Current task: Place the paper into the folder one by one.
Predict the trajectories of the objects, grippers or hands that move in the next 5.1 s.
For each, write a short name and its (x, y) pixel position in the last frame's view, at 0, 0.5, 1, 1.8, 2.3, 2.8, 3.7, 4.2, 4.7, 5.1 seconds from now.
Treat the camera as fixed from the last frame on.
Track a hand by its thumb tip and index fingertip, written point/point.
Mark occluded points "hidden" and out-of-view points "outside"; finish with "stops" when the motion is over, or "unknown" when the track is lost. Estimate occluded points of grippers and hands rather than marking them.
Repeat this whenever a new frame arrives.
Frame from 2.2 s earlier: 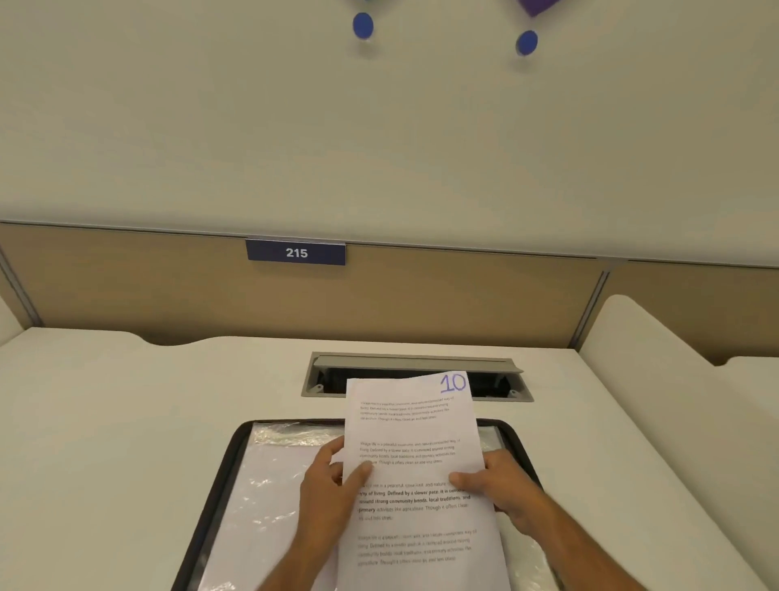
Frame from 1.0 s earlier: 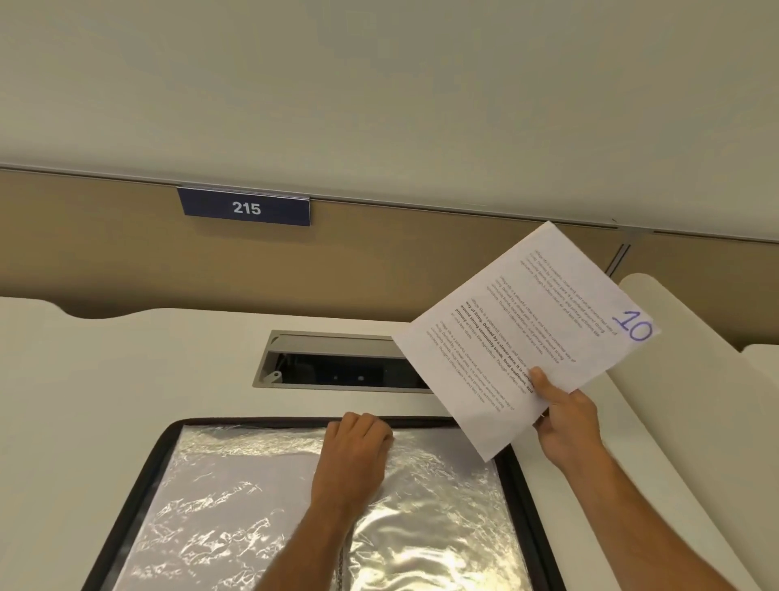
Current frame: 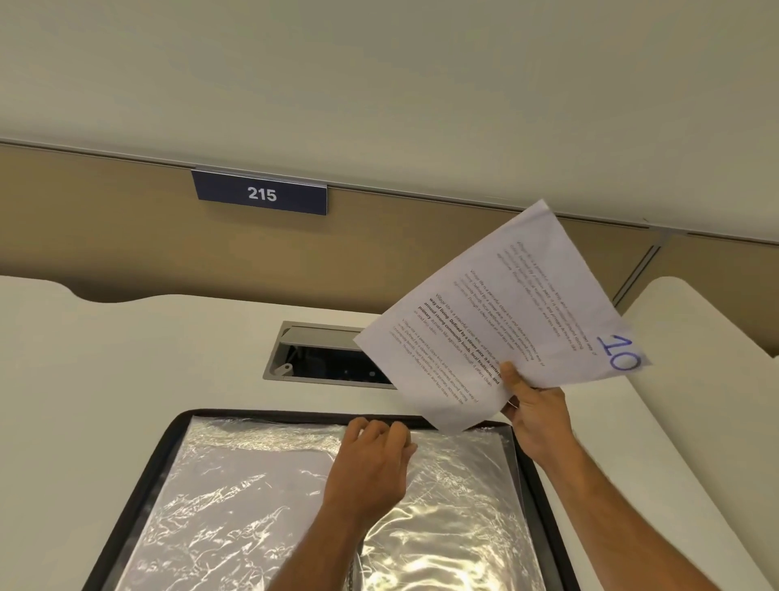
printed paper sheet numbered 10: (502, 320) (477, 354) (473, 374) (467, 368) (439, 445) (437, 494) (442, 541) (446, 552) outside outside
left hand: (411, 449)/(403, 452) (411, 452)/(402, 454) (414, 438)/(409, 437) (389, 431)/(388, 425) (396, 430)/(393, 424) (396, 423)/(394, 418) (396, 422)/(393, 420) (396, 426)/(392, 421) (356, 490)/(341, 454) (269, 580)/(264, 494)
right hand: (509, 365)/(514, 344) (489, 388)/(496, 366) (494, 402)/(491, 375) (488, 391)/(484, 369) (471, 413)/(463, 406) (474, 434)/(472, 428) (470, 450)/(455, 451) (472, 458)/(473, 465) (478, 473)/(492, 435) (502, 584)/(512, 528)

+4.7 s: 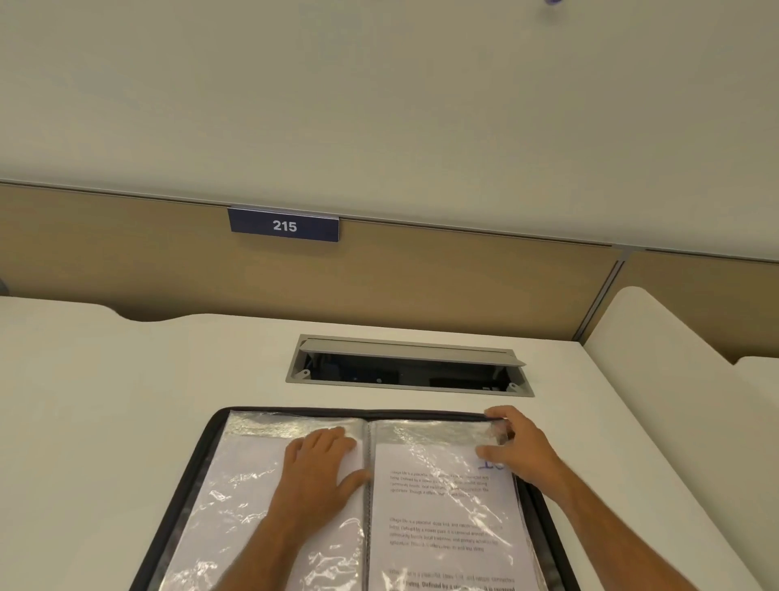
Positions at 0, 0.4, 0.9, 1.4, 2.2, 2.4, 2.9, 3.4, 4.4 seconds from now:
left hand: (371, 464)/(356, 441) (306, 525)/(293, 473) (253, 558)/(206, 516) (224, 560)/(184, 554) (308, 484)/(325, 498) (315, 483)/(323, 494) (348, 472)/(361, 484) (382, 493)/(387, 492) (403, 507)/(428, 515)
right hand: (473, 453)/(484, 422) (495, 539)/(504, 497) (525, 552)/(531, 512) (338, 589)/(352, 545) (325, 551)/(352, 510) (413, 547)/(426, 511) (368, 518)/(391, 492) (486, 479)/(509, 471) (418, 547)/(442, 512)

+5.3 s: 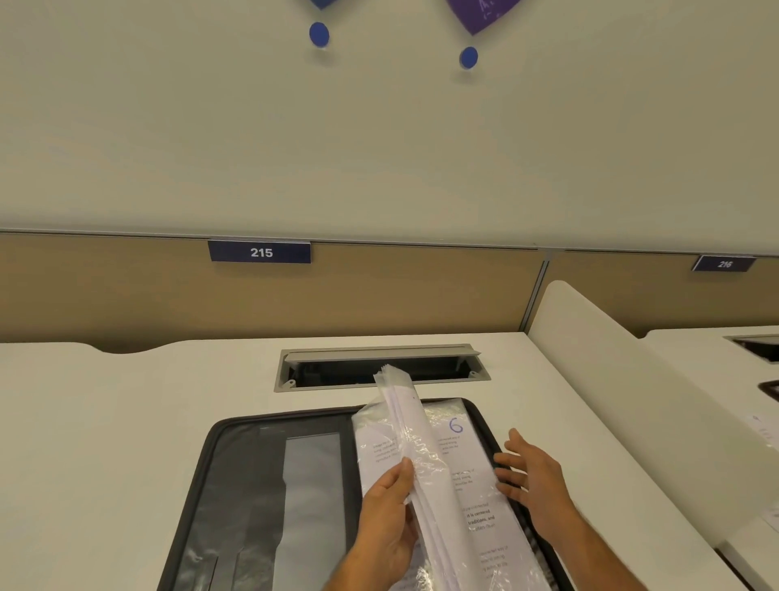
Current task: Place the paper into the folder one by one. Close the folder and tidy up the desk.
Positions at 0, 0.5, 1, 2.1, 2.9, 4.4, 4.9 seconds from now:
black zip folder with blue stripe: (352, 512) (352, 512) (352, 512) (352, 512) (352, 512) (352, 511) (406, 503)
left hand: (413, 467)/(427, 469) (420, 466)/(432, 469) (428, 465)/(440, 467) (433, 467)/(441, 476) (386, 539)/(358, 502) (182, 487)/(181, 486) (337, 368)/(336, 364)
right hand: (508, 434)/(501, 448) (508, 437)/(492, 459) (506, 437)/(492, 460) (475, 480)/(490, 489) (438, 496)/(452, 447) (500, 478)/(518, 511) (494, 464)/(499, 494)

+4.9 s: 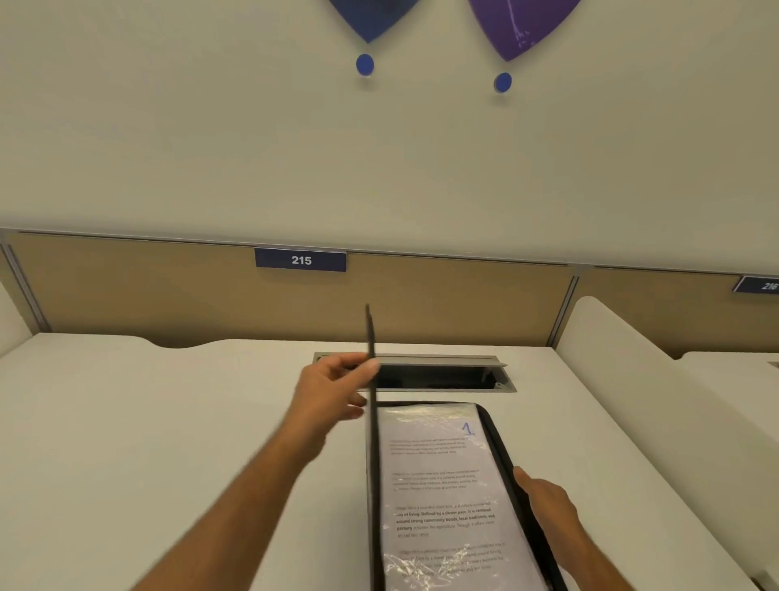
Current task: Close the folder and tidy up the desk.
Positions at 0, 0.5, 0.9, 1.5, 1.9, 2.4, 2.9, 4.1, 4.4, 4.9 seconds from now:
black zip folder with blue stripe: (432, 500) (463, 474) (461, 490) (429, 488) stops
left hand: (375, 366)/(373, 363) (442, 462)/(442, 447) (415, 518)/(398, 470) (385, 508)/(367, 462) (375, 509)/(352, 486) outside outside outside stops
right hand: (518, 471)/(523, 502) (491, 415)/(481, 422) (500, 485)/(513, 481) (458, 486)/(492, 459) (460, 496)/(480, 475) outside outside outside outside outside

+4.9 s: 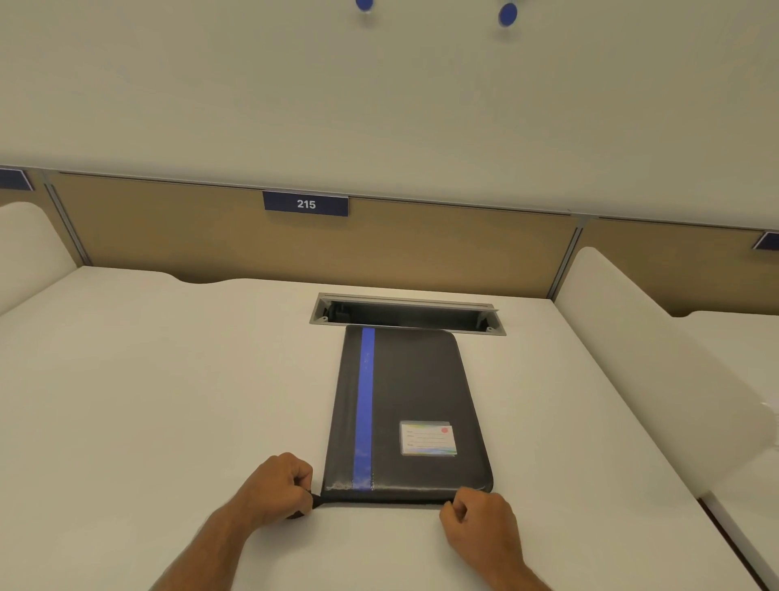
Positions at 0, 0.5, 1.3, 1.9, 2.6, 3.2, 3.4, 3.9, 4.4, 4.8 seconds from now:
left hand: (299, 512)/(296, 508) (314, 506)/(296, 506) (447, 484)/(439, 479) (418, 524)/(426, 512) (446, 458)/(437, 446) (455, 415)/(424, 359) (457, 420)/(427, 366) (457, 418)/(425, 392) (452, 404)/(423, 368) (445, 361)/(417, 326)
right hand: (443, 508)/(457, 524) (474, 508)/(482, 517) (486, 506)/(498, 518) (488, 448)/(498, 460) (483, 422)/(487, 427) (483, 431)/(480, 428) (482, 422)/(480, 423) (471, 378)/(470, 379) (466, 362)/(464, 363) (464, 364)/(464, 364)

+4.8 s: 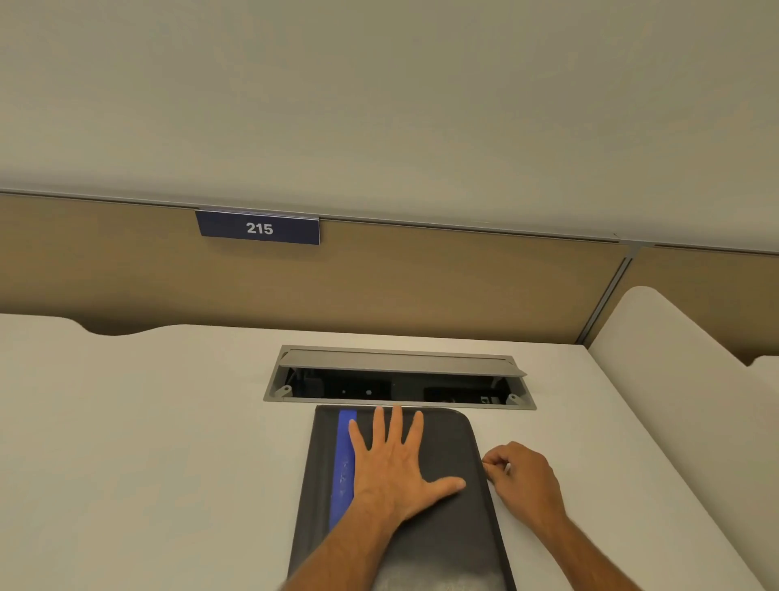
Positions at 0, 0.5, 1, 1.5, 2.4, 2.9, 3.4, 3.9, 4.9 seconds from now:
left hand: (462, 479)/(418, 408) (459, 487)/(419, 409) (459, 503)/(418, 421) (474, 445)/(436, 420) (457, 419)/(446, 413) (458, 415)/(449, 411) (422, 406)/(412, 405) (369, 403)/(359, 405) (343, 401)/(337, 408)
right hand: (485, 463)/(484, 465) (486, 464)/(485, 465) (473, 439)/(472, 439) (466, 426)/(462, 427) (468, 428)/(466, 428) (461, 431)/(469, 442) (463, 432)/(470, 443) (463, 434)/(470, 446) (422, 417)/(428, 431)

